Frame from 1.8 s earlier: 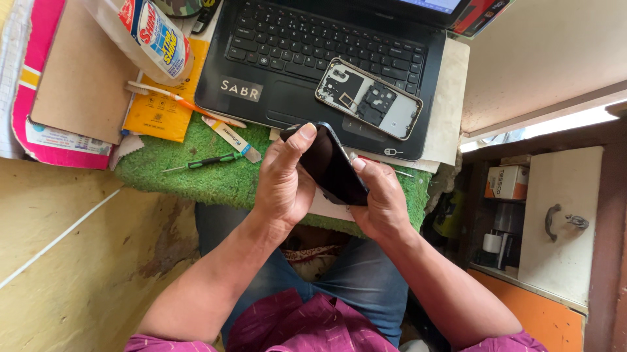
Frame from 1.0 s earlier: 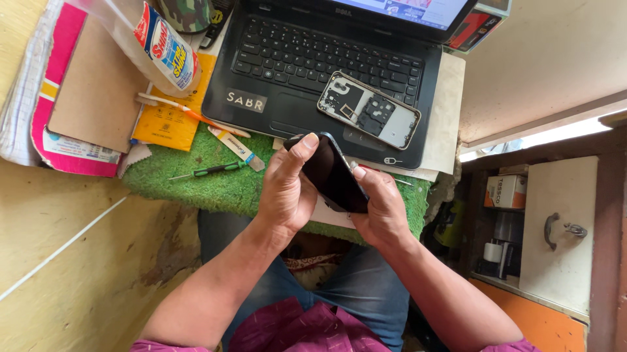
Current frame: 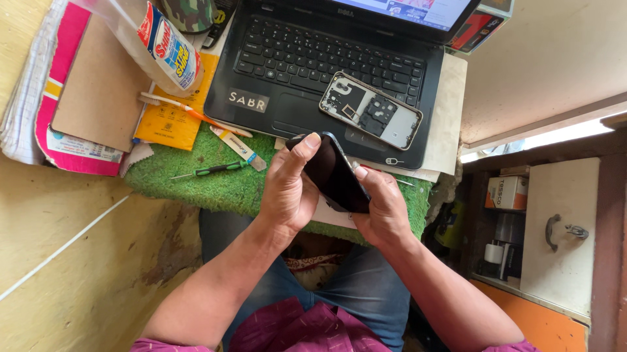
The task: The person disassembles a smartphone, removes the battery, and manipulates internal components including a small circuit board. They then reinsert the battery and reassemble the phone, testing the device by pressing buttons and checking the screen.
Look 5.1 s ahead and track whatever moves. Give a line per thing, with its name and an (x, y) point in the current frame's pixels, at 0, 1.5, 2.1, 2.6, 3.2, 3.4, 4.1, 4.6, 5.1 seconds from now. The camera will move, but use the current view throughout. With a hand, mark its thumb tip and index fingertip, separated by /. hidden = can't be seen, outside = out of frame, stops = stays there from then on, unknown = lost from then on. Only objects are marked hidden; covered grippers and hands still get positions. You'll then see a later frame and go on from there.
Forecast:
black smartphone with open back: (329, 172) (342, 156) (333, 158) (330, 162) (315, 156) (280, 143) (239, 151) (209, 147) (240, 152)
vivo phone battery: hidden (346, 171) (334, 174) (332, 181) (325, 179) (364, 149) (301, 130) (267, 146) (267, 146)
left hand: (310, 139)/(320, 142) (296, 138)/(320, 131) (326, 155)/(328, 130) (308, 155)/(334, 128) (274, 142)/(303, 104) (237, 132)/(283, 102) (189, 148)/(241, 118) (155, 153)/(216, 114) (185, 151)/(247, 118)
right hand: (360, 169)/(340, 169) (341, 198)/(347, 156) (335, 192)/(367, 141) (349, 170)/(361, 173) (357, 169)/(359, 170) (398, 148)/(393, 150) (331, 146)/(322, 120) (305, 194)/(286, 141) (326, 176)/(297, 143)

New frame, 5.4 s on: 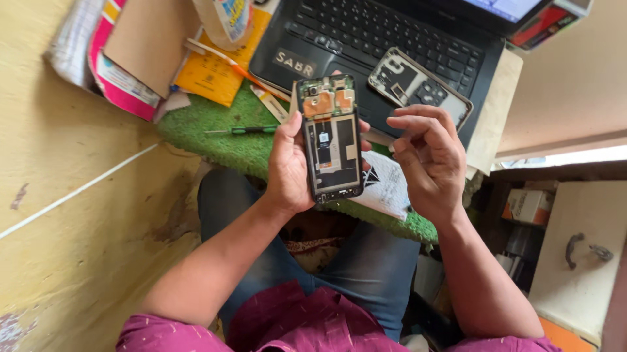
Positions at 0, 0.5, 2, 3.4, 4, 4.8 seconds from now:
black smartphone with open back: (330, 138) (361, 144) (363, 153) (348, 124) (348, 126) (338, 124)
small green circuit board: hidden hidden hidden (415, 192) (391, 191) hidden
left hand: (287, 109)/(347, 108) (327, 112)/(382, 128) (334, 123)/(384, 133) (311, 110)/(365, 102) (311, 110)/(366, 102) (324, 128)/(354, 112)
right hand: (395, 142)/(391, 122) (353, 220)/(351, 178) (364, 226)/(367, 164) (418, 212)/(420, 202) (394, 202)/(393, 185) (366, 194)/(382, 186)

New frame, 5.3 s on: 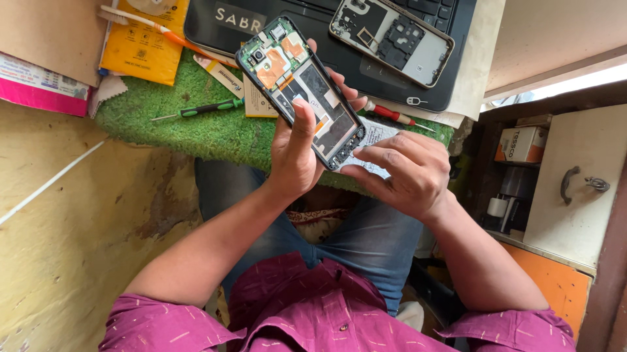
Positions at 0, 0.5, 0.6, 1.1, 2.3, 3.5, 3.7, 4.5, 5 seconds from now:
black smartphone with open back: (301, 93) (299, 94) (299, 95) (302, 96) (290, 90) stops
small green circuit board: hidden (374, 151) (377, 153) (377, 153) (384, 149) (376, 147) (371, 151) (365, 158) (357, 149)
left hand: (298, 108)/(307, 52) (296, 109)/(306, 55) (293, 107)/(307, 53) (285, 97)/(313, 50) (282, 102)/(297, 46) (276, 109)/(287, 42) stops
right hand: (347, 165)/(361, 153) (368, 146)/(382, 140) (380, 135)/(394, 131) (391, 114)/(401, 114) (382, 152)/(398, 143) (390, 143)/(390, 146) (382, 149)/(381, 151) (383, 164)/(381, 153) (380, 156)/(381, 139)

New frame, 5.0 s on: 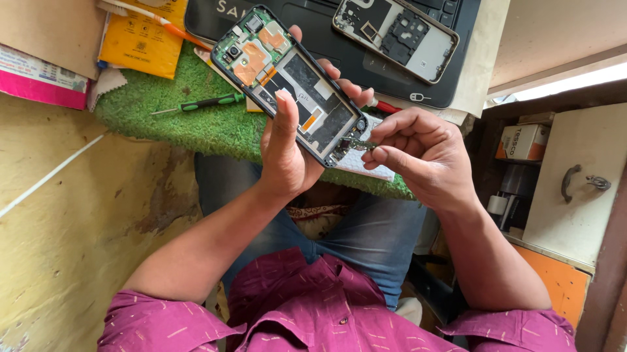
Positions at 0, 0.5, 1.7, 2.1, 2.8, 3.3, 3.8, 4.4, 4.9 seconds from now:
black smartphone with open back: (289, 86) (290, 86) (284, 90) (291, 96) (332, 106) (318, 99) (316, 125) (315, 139) (315, 139)
small green circuit board: (359, 146) (389, 157) (379, 131) (373, 129) (406, 105) (398, 103) (390, 105) (377, 108) (383, 113)
left hand: (276, 100)/(291, 37) (278, 101)/(295, 38) (296, 116)/(281, 44) (324, 128)/(287, 54) (343, 124)/(304, 53) (327, 141)/(290, 27) (300, 154)/(296, 71) (359, 139)/(362, 115) (355, 134)/(355, 123)
right hand: (381, 153)/(382, 135) (404, 138)/(404, 141) (370, 159)/(372, 147) (358, 158)/(361, 144) (391, 132)/(394, 122) (385, 130)/(386, 121) (385, 135)/(383, 125) (373, 133)/(375, 122) (383, 142)/(377, 123)

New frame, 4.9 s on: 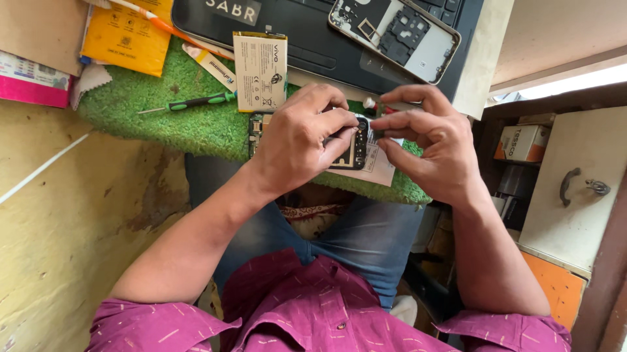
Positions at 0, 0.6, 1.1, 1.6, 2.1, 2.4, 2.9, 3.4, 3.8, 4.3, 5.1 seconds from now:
small green circuit board: (380, 113) (364, 149) stops
left hand: (351, 134)/(352, 123) (352, 142)/(351, 132) (352, 142)/(350, 133) (354, 142)/(352, 134) (356, 139)/(352, 132) (356, 138)/(352, 131) (356, 139)/(352, 133) (356, 139)/(352, 134) (357, 139)/(353, 134) (358, 138)/(354, 131) (361, 154)/(360, 122)
right hand: (380, 144)/(374, 124) (370, 176)/(374, 129) (375, 168)/(381, 136) (369, 173)/(370, 160) (374, 175)/(369, 159) (373, 169)/(374, 157) (371, 175)/(373, 163) (373, 175)/(372, 164) (372, 178)/(365, 166) (374, 179)/(364, 167) (370, 175)/(378, 162)

